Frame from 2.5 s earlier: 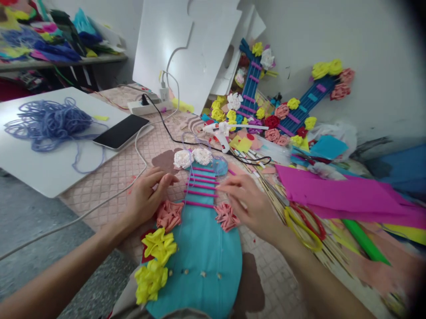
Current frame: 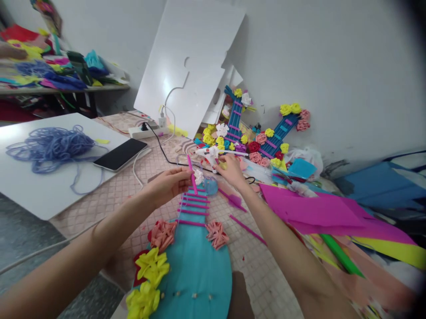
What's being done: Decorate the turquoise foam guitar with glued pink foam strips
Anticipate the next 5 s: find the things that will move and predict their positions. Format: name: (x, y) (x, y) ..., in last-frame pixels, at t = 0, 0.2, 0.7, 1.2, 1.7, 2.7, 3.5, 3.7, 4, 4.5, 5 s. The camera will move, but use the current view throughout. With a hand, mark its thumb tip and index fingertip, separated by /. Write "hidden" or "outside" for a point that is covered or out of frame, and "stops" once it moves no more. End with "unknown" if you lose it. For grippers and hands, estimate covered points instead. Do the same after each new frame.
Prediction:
white hot glue gun: (211, 153) (210, 153) (237, 146) (232, 197) (229, 199) (228, 191) (230, 178) (231, 174) (232, 171) (231, 176) (228, 188)
pink foam strip: (192, 175) (192, 176) (192, 178) (192, 181) (192, 181) (193, 185) (194, 186) (194, 189) (194, 190) (194, 188) (193, 186)
left hand: (193, 174)/(191, 176) (193, 173)/(191, 174) (192, 175)/(190, 175) (194, 180)/(192, 178) (193, 179)/(191, 178) (194, 182)/(193, 180) (195, 184)/(195, 184) (194, 185)/(195, 184) (194, 186)/(194, 185) (194, 186)/(195, 184) (193, 184)/(193, 182)
right hand: (215, 166)/(218, 163) (205, 162)/(209, 160) (232, 157)/(233, 168) (230, 207)/(228, 194) (228, 210)/(228, 206) (226, 201)/(223, 195) (227, 188)/(222, 181) (229, 185)/(229, 191) (229, 181)/(229, 188) (228, 187)/(224, 186) (225, 199)/(221, 192)

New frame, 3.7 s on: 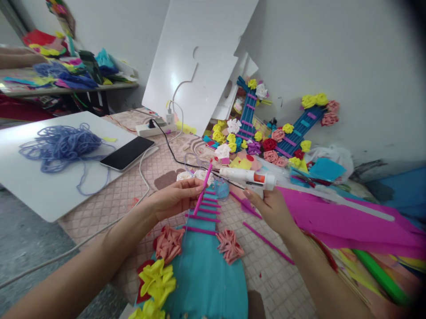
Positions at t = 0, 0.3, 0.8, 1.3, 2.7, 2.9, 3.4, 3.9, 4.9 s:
white hot glue gun: (248, 178) (249, 174) (249, 181) (245, 195) (218, 146) (216, 147) (216, 150) (217, 153) (224, 158)
pink foam strip: (203, 190) (203, 191) (202, 189) (202, 187) (199, 189) (208, 200) (222, 224) (221, 228) (221, 234)
left hand: (204, 190)/(205, 188) (204, 190)/(204, 189) (204, 190)/(205, 188) (202, 188)/(203, 185) (201, 193)/(200, 192) (202, 203)/(207, 204) (212, 222)/(218, 229) (212, 228)/(218, 234) (216, 237)/(218, 238)
right hand: (245, 190)/(244, 196) (245, 186)/(244, 192) (244, 193)/(238, 191) (240, 207)/(234, 197) (218, 155)/(216, 154) (214, 154)/(214, 152) (215, 159)/(217, 153) (224, 162)/(224, 153) (266, 244)/(259, 235)

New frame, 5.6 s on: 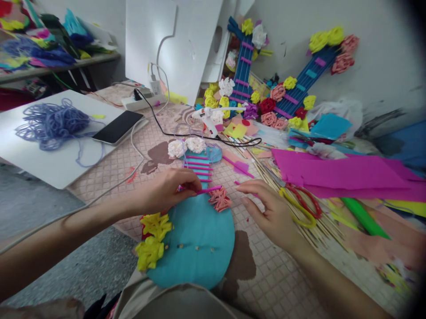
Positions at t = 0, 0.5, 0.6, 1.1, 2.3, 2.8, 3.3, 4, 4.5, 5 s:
pink foam strip: (202, 191) (202, 193) (203, 193) (202, 194) (200, 200) (199, 200) (196, 198) (197, 199) (193, 198) (193, 199)
left hand: (195, 192)/(200, 194) (194, 195)/(198, 198) (194, 195)/(199, 198) (194, 195)/(199, 197) (188, 199)/(192, 204) (192, 198)/(195, 201) (184, 182)/(186, 187) (192, 197)/(187, 200) (184, 193)/(186, 194) (185, 204)/(187, 200)
right hand: (244, 198)/(237, 191) (231, 202)/(227, 194) (223, 204)/(222, 194) (213, 206)/(210, 195) unknown

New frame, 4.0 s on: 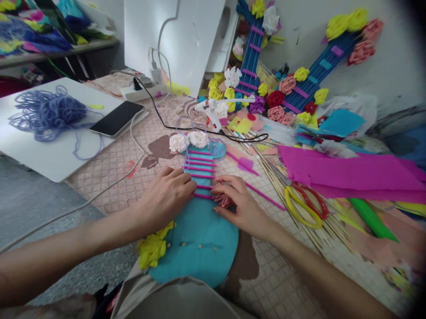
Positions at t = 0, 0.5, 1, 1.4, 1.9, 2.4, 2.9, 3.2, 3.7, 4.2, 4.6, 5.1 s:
pink foam strip: (240, 163) (240, 163) (240, 163) (240, 163) (240, 163) (240, 163) (243, 163) (247, 152) (210, 159) (207, 152) (201, 134) (193, 125)
left hand: (194, 194)/(189, 196) (186, 189)/(188, 190) (187, 201)/(190, 197) (198, 195)/(198, 196) (206, 197)/(204, 200) (185, 167)/(185, 166) (191, 154)/(191, 156) (204, 149)/(204, 150) (219, 155)/(218, 157) (215, 150)/(214, 152) (206, 134)/(204, 135) (196, 125)/(194, 126)
right hand: (214, 208)/(211, 194) (209, 216)/(204, 196) (208, 218)/(201, 199) (226, 199)/(217, 183) (213, 213)/(205, 201) (256, 169)/(255, 169) (257, 170)/(258, 172) (270, 151)/(270, 153) (228, 139)/(231, 144) (221, 131)/(224, 135) (223, 119)/(225, 125) (205, 115)/(207, 116)

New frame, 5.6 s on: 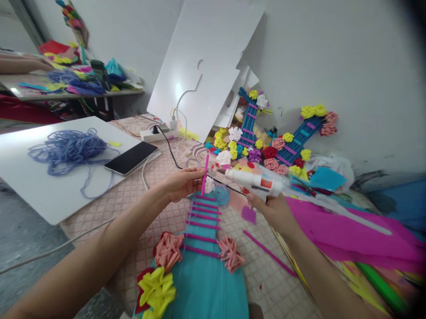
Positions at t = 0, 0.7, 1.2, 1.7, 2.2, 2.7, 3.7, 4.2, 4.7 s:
white hot glue gun: (254, 182) (243, 205) (241, 204) (243, 195) (245, 187) (251, 177) (247, 192) (243, 209) (253, 181)
pink foam strip: (205, 175) (205, 175) (206, 176) (207, 179) (208, 182) (209, 185) stops
left hand: (206, 173)/(206, 172) (208, 174)/(206, 174) (208, 174)/(207, 175) (209, 177)/(207, 178) (211, 179)/(209, 179) (212, 182)/(210, 182) (213, 182)/(211, 181) (212, 182)/(210, 181) (214, 185)/(212, 184)
right hand: (246, 194)/(244, 195) (239, 215)/(239, 212) (238, 214)/(238, 211) (238, 206)/(234, 201) (239, 197)/(234, 195) (244, 188)/(235, 181) (241, 203)/(235, 199) (239, 219)/(237, 214) (246, 191)/(238, 187)

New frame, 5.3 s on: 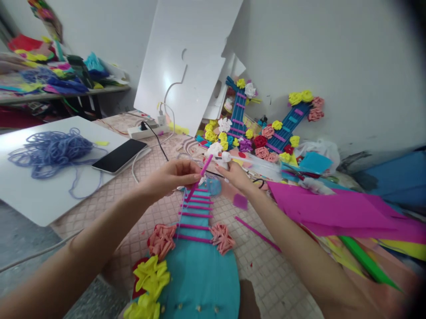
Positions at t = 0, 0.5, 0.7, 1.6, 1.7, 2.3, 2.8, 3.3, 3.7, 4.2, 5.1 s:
white hot glue gun: (222, 160) (212, 155) (212, 156) (212, 156) (212, 157) (211, 157) (211, 157) (212, 157) (212, 157) (212, 156) (225, 147)
pink foam strip: (199, 178) (213, 230) (210, 241) (210, 260) (210, 260) (210, 256) (210, 257) (206, 257) (203, 257) (204, 256) (200, 255)
left hand: (204, 178)/(200, 179) (216, 235)/(212, 236) (209, 243)/(208, 247) (197, 265)/(200, 268) (197, 263)/(200, 266) stops
right hand: (216, 166)/(214, 160) (211, 167)/(213, 160) (211, 169)/(211, 162) (211, 169)/(211, 164) (210, 168)/(211, 164) (210, 168)/(211, 164) (210, 169)/(210, 163) (210, 168)/(210, 164) (210, 168)/(210, 163) (210, 168)/(210, 163) (221, 157)/(221, 157)

